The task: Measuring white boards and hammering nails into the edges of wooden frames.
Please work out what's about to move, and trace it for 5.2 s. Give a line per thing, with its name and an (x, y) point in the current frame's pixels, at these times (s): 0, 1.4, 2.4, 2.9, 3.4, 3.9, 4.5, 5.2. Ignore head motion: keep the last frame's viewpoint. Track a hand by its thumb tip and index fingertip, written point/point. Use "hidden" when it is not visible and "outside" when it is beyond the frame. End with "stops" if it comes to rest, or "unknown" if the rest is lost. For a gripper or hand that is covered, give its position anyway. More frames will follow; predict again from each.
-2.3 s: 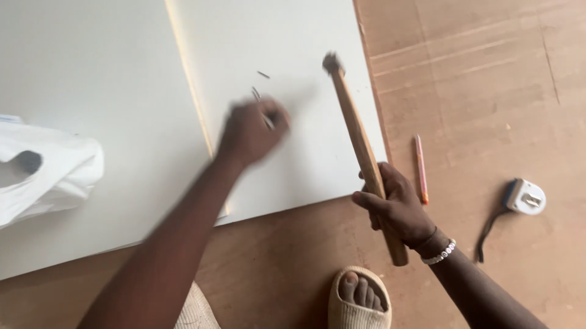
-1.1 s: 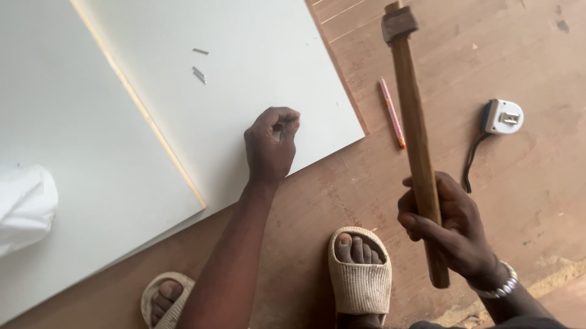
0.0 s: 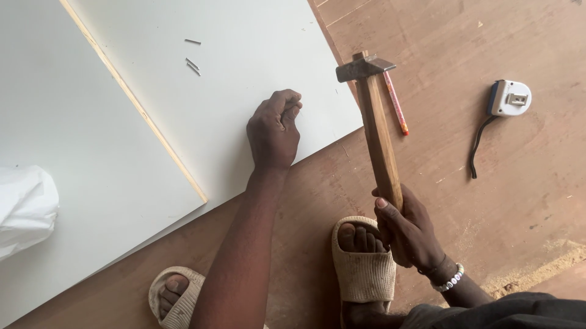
wooden-handled hammer: (381, 151) (368, 155) (349, 154) (345, 155) (355, 157) (364, 146) (347, 163) (376, 151)
left hand: (294, 106)/(295, 97) (296, 104)/(296, 96) (292, 104)/(282, 89) (292, 106)/(281, 90) (291, 107)/(278, 92) (286, 126)/(277, 107) stops
right hand: (383, 200)/(374, 195) (372, 204)/(364, 198) (366, 208)/(365, 201) (370, 208)/(371, 200) (372, 205)/(374, 204) (391, 206)/(376, 202) (381, 204)/(375, 205) (397, 189)/(373, 199)

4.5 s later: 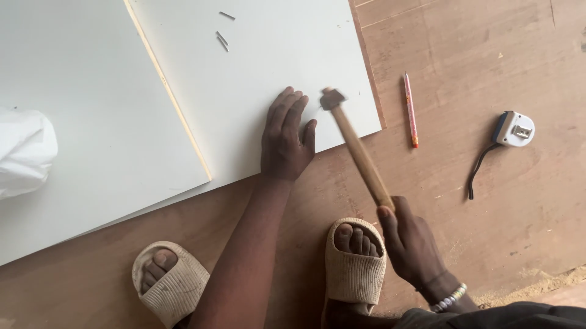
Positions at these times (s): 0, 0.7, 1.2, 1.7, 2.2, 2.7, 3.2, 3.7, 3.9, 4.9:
wooden-handled hammer: (365, 167) (397, 161) (393, 175) (410, 167) (394, 159) outside outside outside outside outside
small metal nail: (227, 16) (227, 16) (227, 16) (227, 16) (235, 1) outside hidden hidden hidden outside
left hand: (313, 121)/(305, 98) (312, 121)/(306, 98) (312, 120)/(309, 100) (242, 41)/(238, 32) (242, 20)/(239, 13) (239, 11)/(242, 6) (257, 16)/outside outside outside outside
right hand: (395, 212)/(386, 213) (415, 200)/(386, 207) (415, 190)/(383, 213) (426, 186)/(398, 204) (420, 161)/(396, 173) (388, 16)/(369, 44) outside/(350, 14) outside outside outside

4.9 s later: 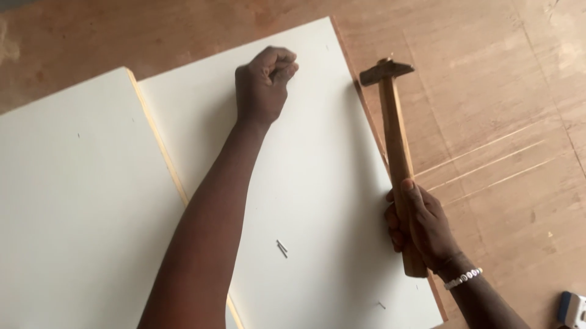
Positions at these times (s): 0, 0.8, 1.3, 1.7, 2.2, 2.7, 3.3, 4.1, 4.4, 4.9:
wooden-handled hammer: (400, 164) (398, 162) (361, 139) (343, 146) (341, 145) (358, 122) (348, 155) (401, 228) (412, 250) (395, 302)
small metal nail: (295, 62) (291, 67) (288, 75) (286, 74) (285, 74) (289, 68) stops
small metal nail: (282, 251) (282, 251) (282, 251) (282, 251) (282, 251) (282, 251) (282, 251) (282, 251) (282, 251) (311, 259)
left hand: (294, 64)/(291, 58) (291, 69)/(290, 58) (289, 70)/(277, 48) (288, 69)/(273, 44) (287, 68)/(274, 49) (264, 72)/(270, 41) (257, 62)/(252, 47) (257, 68)/(267, 54) (297, 205)/(291, 182) (300, 219)/(300, 211)
right hand: (410, 178)/(390, 201) (407, 178)/(388, 200) (366, 179)/(361, 188) (346, 174)/(353, 190) (343, 180)/(353, 195) (360, 183)/(362, 185) (356, 183)/(365, 197) (416, 242)/(385, 254) (430, 251)/(392, 270) (419, 300)/(375, 322)

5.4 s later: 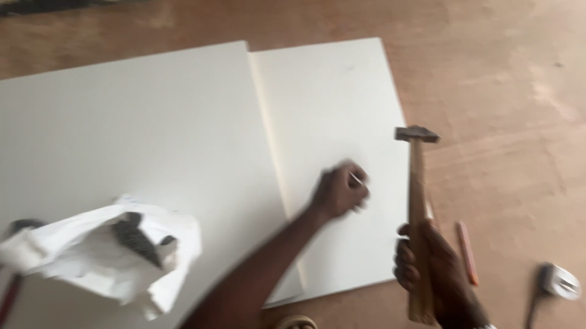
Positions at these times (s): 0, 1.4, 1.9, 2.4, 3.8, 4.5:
wooden-handled hammer: (418, 222) (320, 193) (321, 185) (321, 183) (230, 106) (230, 109)
small metal nail: (355, 179) (180, 101) (200, 75) (201, 76) (198, 79) (197, 84)
small metal nail: (360, 207) (336, 183) stops
left hand: (365, 187)/(364, 184) (179, 108)/(175, 98) (201, 76)/(199, 73) (197, 77)/(198, 70) (194, 80)/(168, 59) (192, 85)/(168, 64)
right hand: (433, 222)/(403, 235) (324, 199)/(313, 217) (324, 192)/(317, 215) (324, 190)/(319, 216) (233, 123)/(244, 133) (232, 122)/(244, 131)

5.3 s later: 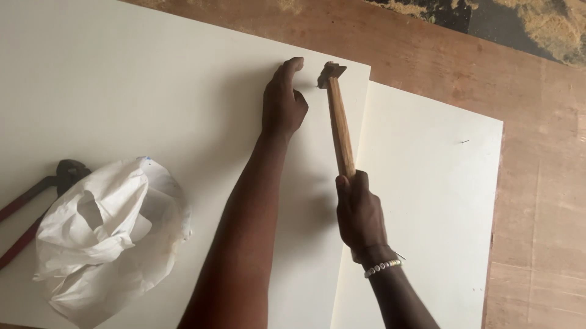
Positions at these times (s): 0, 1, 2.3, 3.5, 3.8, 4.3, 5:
wooden-handled hammer: (344, 157) (435, 326) (375, 294) (331, 300) (330, 270) (348, 260) (346, 261)
large white board: (183, 155) (183, 155) (183, 155) (174, 192) (142, 174) (118, 239) (136, 248)
small metal nail: (400, 256) hidden outside hidden hidden hidden hidden
left hand: (287, 95)/(297, 63) (399, 269)/(400, 268) outside outside/(229, 322) (214, 292)/(218, 284) (258, 250)/(253, 237) (270, 244)/(271, 247)
right hand: (342, 179)/(348, 187) outside/(410, 322) outside/(355, 316) outside/(334, 327) (296, 323)/(318, 300) (315, 298)/(332, 270) (314, 304)/(333, 274)

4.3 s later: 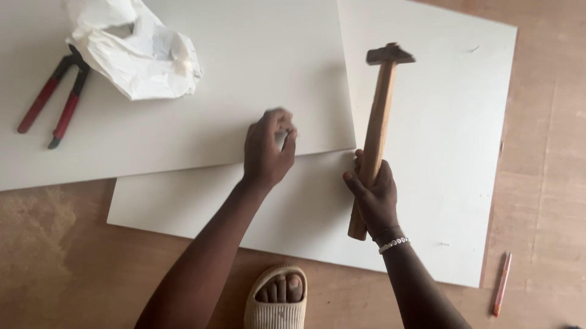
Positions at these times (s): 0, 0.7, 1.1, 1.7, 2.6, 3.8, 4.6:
wooden-handled hammer: (375, 142) (373, 143) (354, 107) (359, 106) (351, 108) (375, 160) (347, 169)
large white board: (183, 105) (197, 104) stops
small metal nail: hidden hidden (314, 143) (310, 143) (294, 117) stops
left hand: (293, 133)/(288, 115) (303, 126)/(304, 121) (311, 141)/(295, 125) (311, 148)/(312, 147) (296, 120)/(294, 119) (296, 116)/(291, 120) (291, 122)/(291, 124)
right hand: (345, 175)/(360, 156) (345, 180)/(361, 160) (324, 148)/(343, 133) (314, 146)/(334, 134) (324, 148)/(338, 131) (362, 188)/(364, 189) (346, 207)/(355, 206)

